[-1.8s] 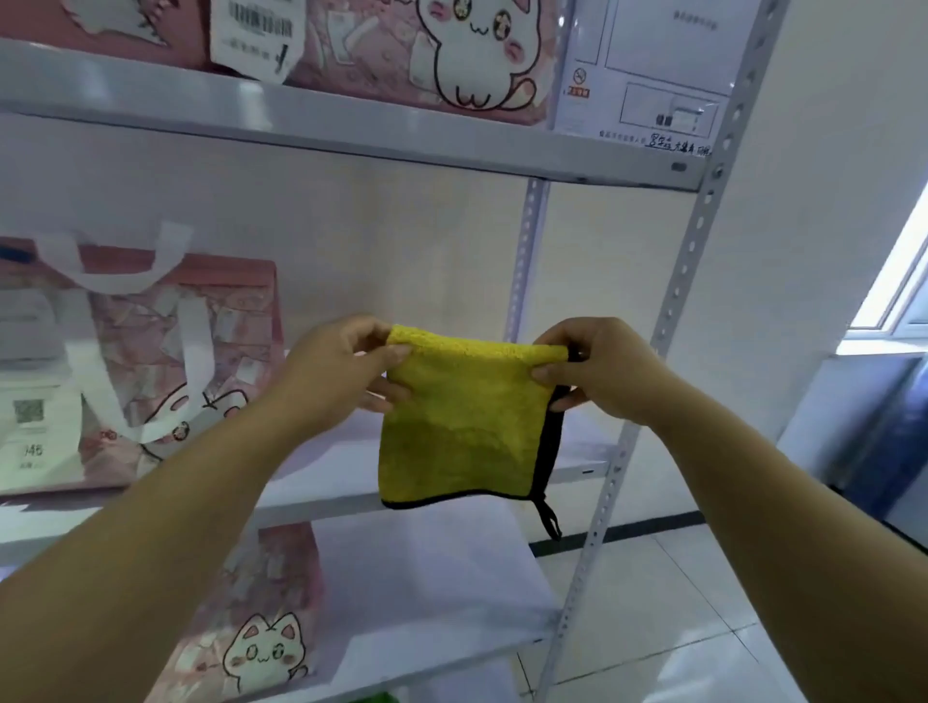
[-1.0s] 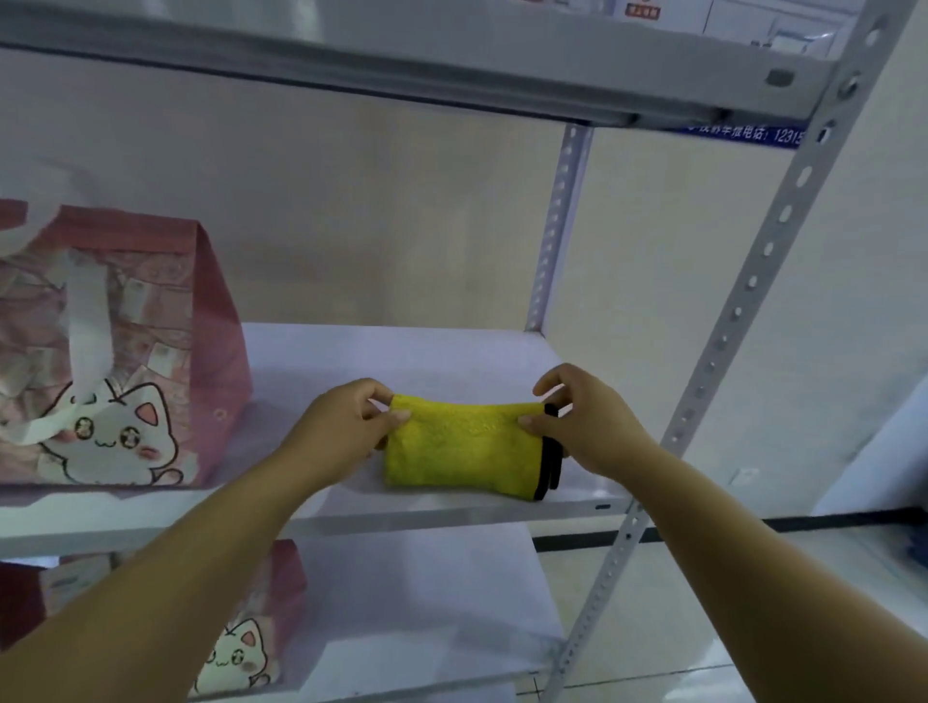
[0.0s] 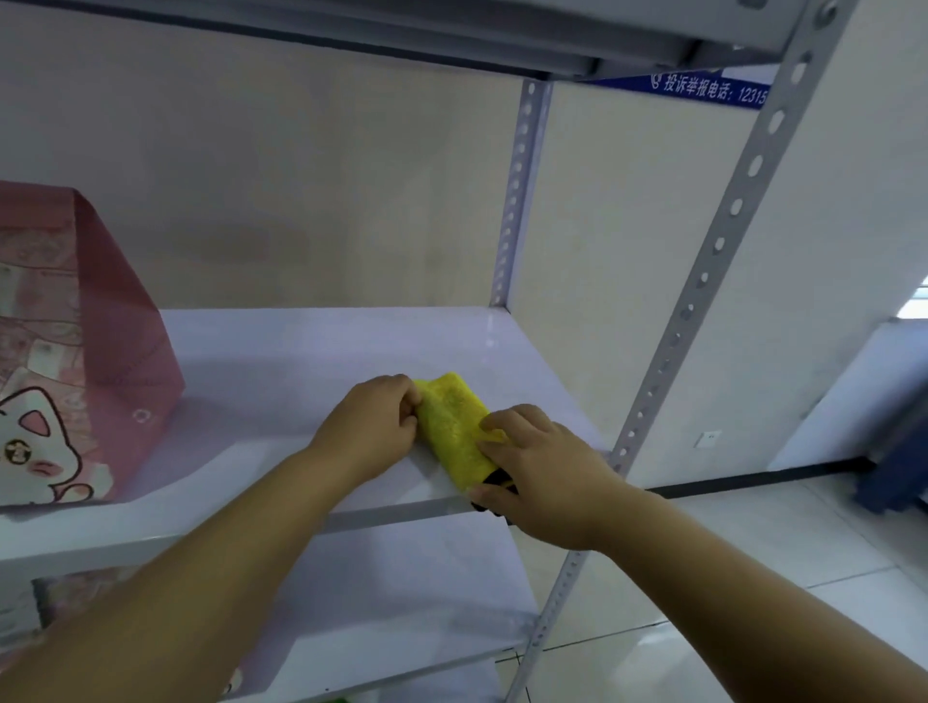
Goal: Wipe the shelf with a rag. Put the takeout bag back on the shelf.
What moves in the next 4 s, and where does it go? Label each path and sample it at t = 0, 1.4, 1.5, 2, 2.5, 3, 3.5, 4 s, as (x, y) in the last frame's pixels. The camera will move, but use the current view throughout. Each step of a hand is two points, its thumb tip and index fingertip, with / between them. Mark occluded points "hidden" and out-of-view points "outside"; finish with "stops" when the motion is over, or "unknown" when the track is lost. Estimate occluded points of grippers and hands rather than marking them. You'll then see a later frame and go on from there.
yellow rag with black trim: (461, 432) (481, 469) stops
pink patterned cat bag with receipt marked 1: outside outside outside outside outside outside hidden (245, 372)
left hand: (408, 416)/(415, 405) (265, 371)/(280, 345) (185, 321)/(213, 290) unknown
right hand: (467, 485)/(477, 448) (357, 312)/(388, 300) (320, 246)/(363, 249) outside outside outside unknown

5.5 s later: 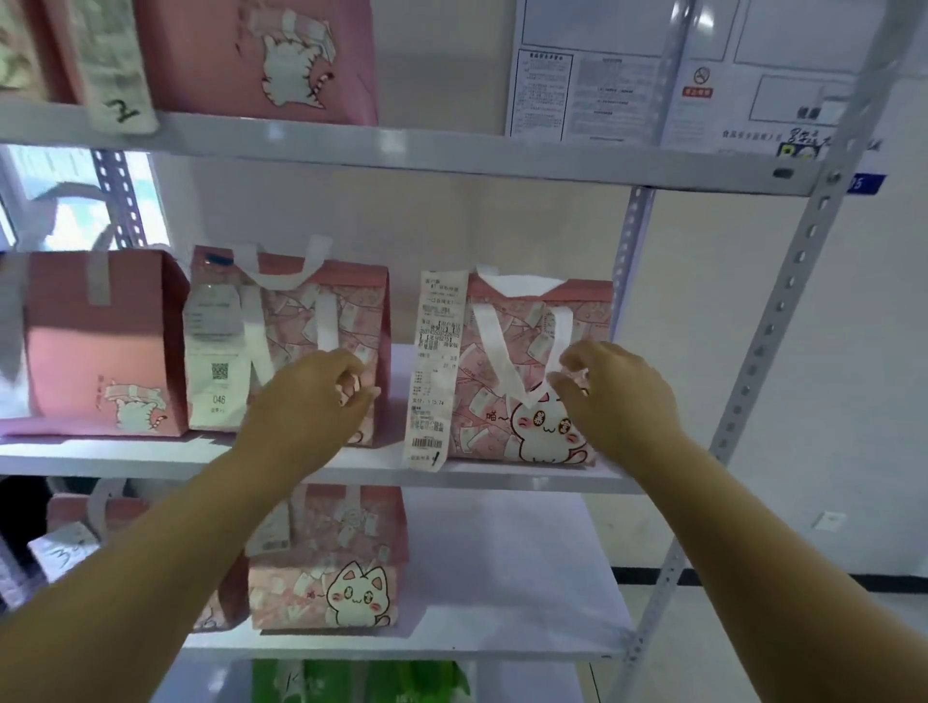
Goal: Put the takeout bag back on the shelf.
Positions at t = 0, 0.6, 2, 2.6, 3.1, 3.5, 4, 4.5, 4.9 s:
pink patterned cat bag with receipt marked 3: (26, 51) (26, 51) (86, 0) outside outside outside outside outside (578, 20)
left hand: (373, 384)/(364, 370) outside outside outside outside outside outside outside (385, 33)/(381, 40)
right hand: (555, 367)/(560, 357) (100, 290)/(157, 284) outside/(42, 4) outside outside outside outside outside (672, 31)/(669, 31)

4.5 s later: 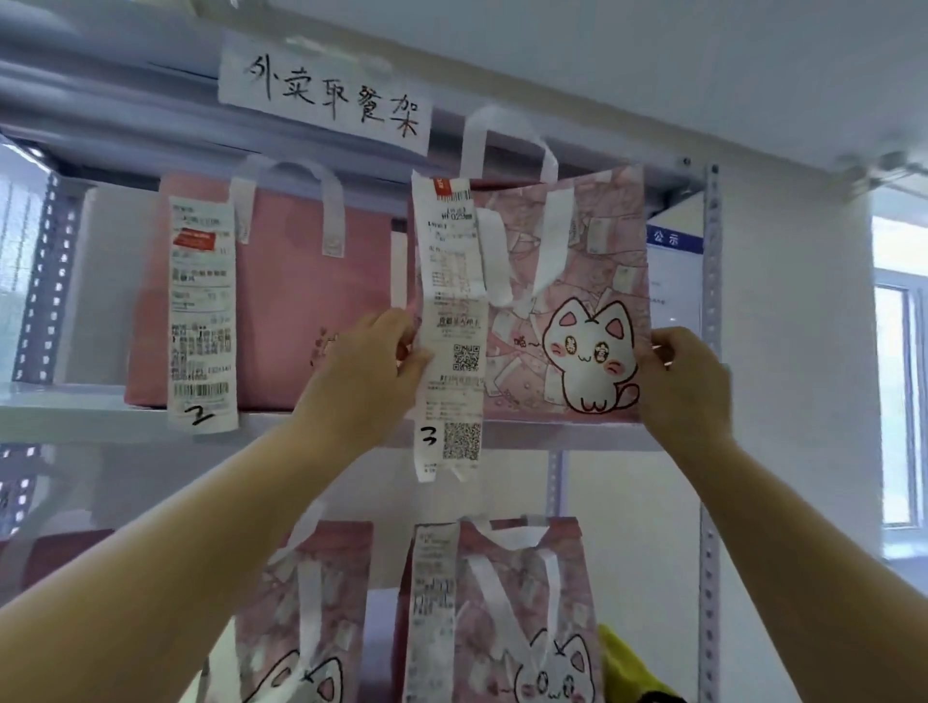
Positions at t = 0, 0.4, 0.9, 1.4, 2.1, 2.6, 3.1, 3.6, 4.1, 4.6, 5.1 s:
pink patterned cat bag with receipt marked 1: (500, 620) (500, 620) (500, 620) (500, 620) (503, 624) (527, 658) outside outside outside outside outside
pink patterned cat bag with receipt marked 3: (529, 297) (514, 324) (504, 322) stops
left hand: (427, 343)/(415, 354) (422, 359)/(416, 361) (427, 354)/(409, 340) (479, 548)/(466, 546) (422, 687)/(411, 676) outside unknown
right hand: (649, 343)/(643, 337) (607, 365)/(601, 361) (613, 369)/(622, 360) (603, 545)/(608, 536) (606, 664)/(608, 679) outside outside outside outside/(20, 276) (37, 322)/(70, 282) (48, 355)/(86, 309)

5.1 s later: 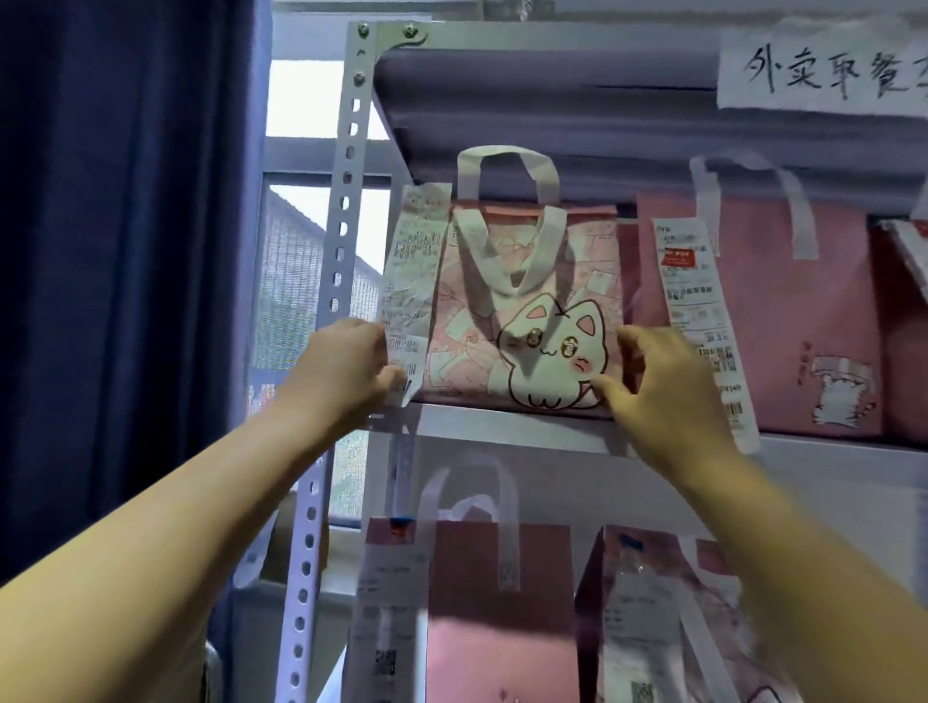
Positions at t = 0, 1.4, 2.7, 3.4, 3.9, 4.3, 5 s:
pink patterned cat bag with receipt marked 1: (508, 309) (489, 402) (489, 402) hidden hidden hidden hidden
plain pink bag with receipt 366: (467, 616) (467, 616) outside outside outside outside outside
left hand: (400, 366)/(380, 354) (388, 680)/(373, 616) outside unknown
right hand: (592, 375)/(614, 331) outside/(574, 665) outside outside outside outside outside

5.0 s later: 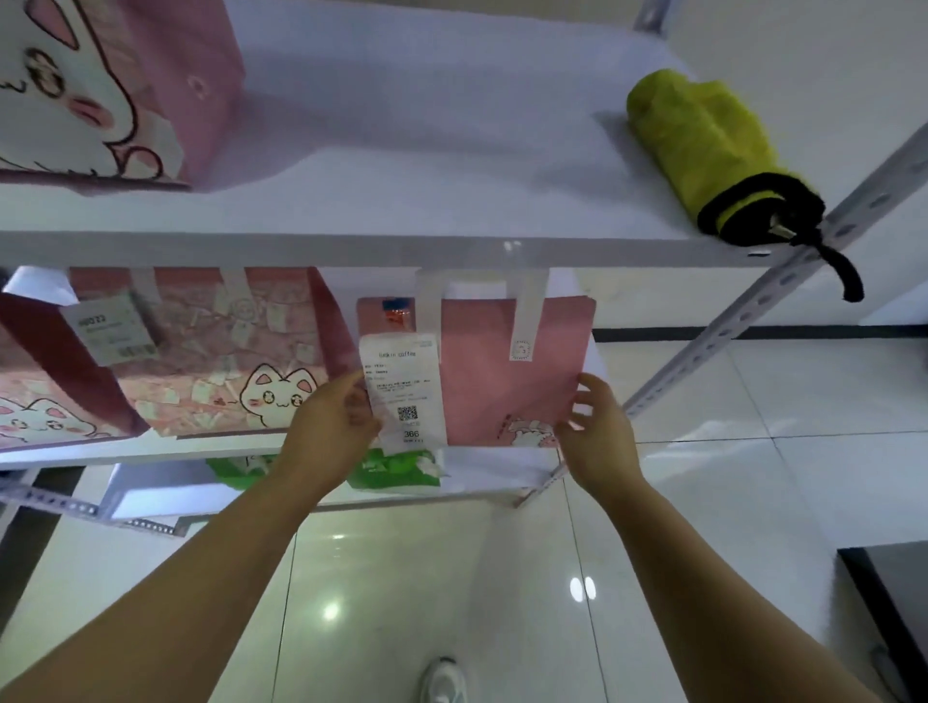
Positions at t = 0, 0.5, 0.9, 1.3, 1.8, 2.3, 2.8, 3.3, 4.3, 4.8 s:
plain pink bag with receipt 366: (476, 373) (470, 353) (469, 361) stops
pink patterned cat bag with receipt 046: (102, 84) (102, 84) (102, 84) (102, 84) (102, 84) outside outside (508, 25) (544, 6) (544, 6)
left hand: (376, 420)/(388, 383) (385, 404)/(388, 367) (365, 415)/(356, 387) (194, 371)/(173, 350) outside outside outside (298, 83)/(272, 18) (70, 305)/(40, 285) outside
right hand: (558, 419)/(565, 380) (536, 399)/(551, 357) (538, 395)/(540, 376) (405, 348)/(397, 329) (93, 69)/(100, 13) (102, 60)/outside (415, 56)/outside (736, 67)/(746, 30) (431, 213)/(436, 192) (210, 386)/(213, 380)

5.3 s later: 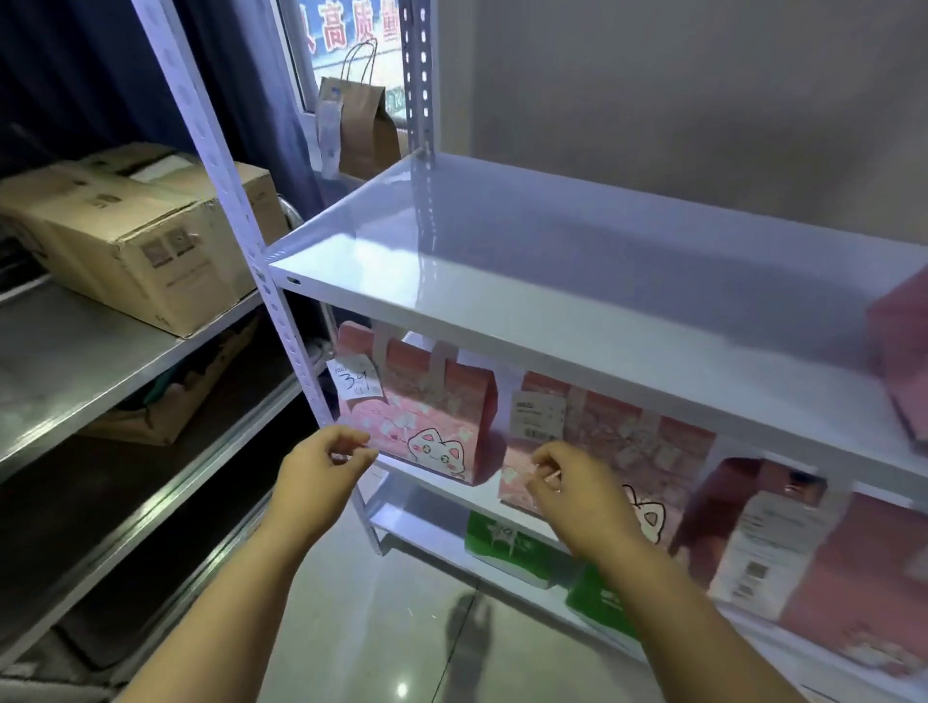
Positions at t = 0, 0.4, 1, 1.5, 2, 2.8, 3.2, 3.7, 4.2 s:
pink patterned cat bag with label marked 34: (413, 406) (403, 394) (412, 402) (357, 471) (304, 555) (692, 243) (732, 205) (776, 208) (781, 203)
left hand: (374, 451)/(371, 445) (343, 401)/(336, 388) (337, 394)/(340, 395) (277, 442)/(278, 442) (124, 520)/(118, 533) (488, 187)/(498, 184) (570, 192)/(595, 121) (603, 247)/(613, 225) (596, 259)/(584, 229)
right hand: (525, 472)/(526, 461) (473, 435)/(496, 404) (489, 435)/(484, 437) (465, 485)/(461, 483) (499, 597)/(492, 573) outside (877, 326)/outside (921, 352)/outside outside

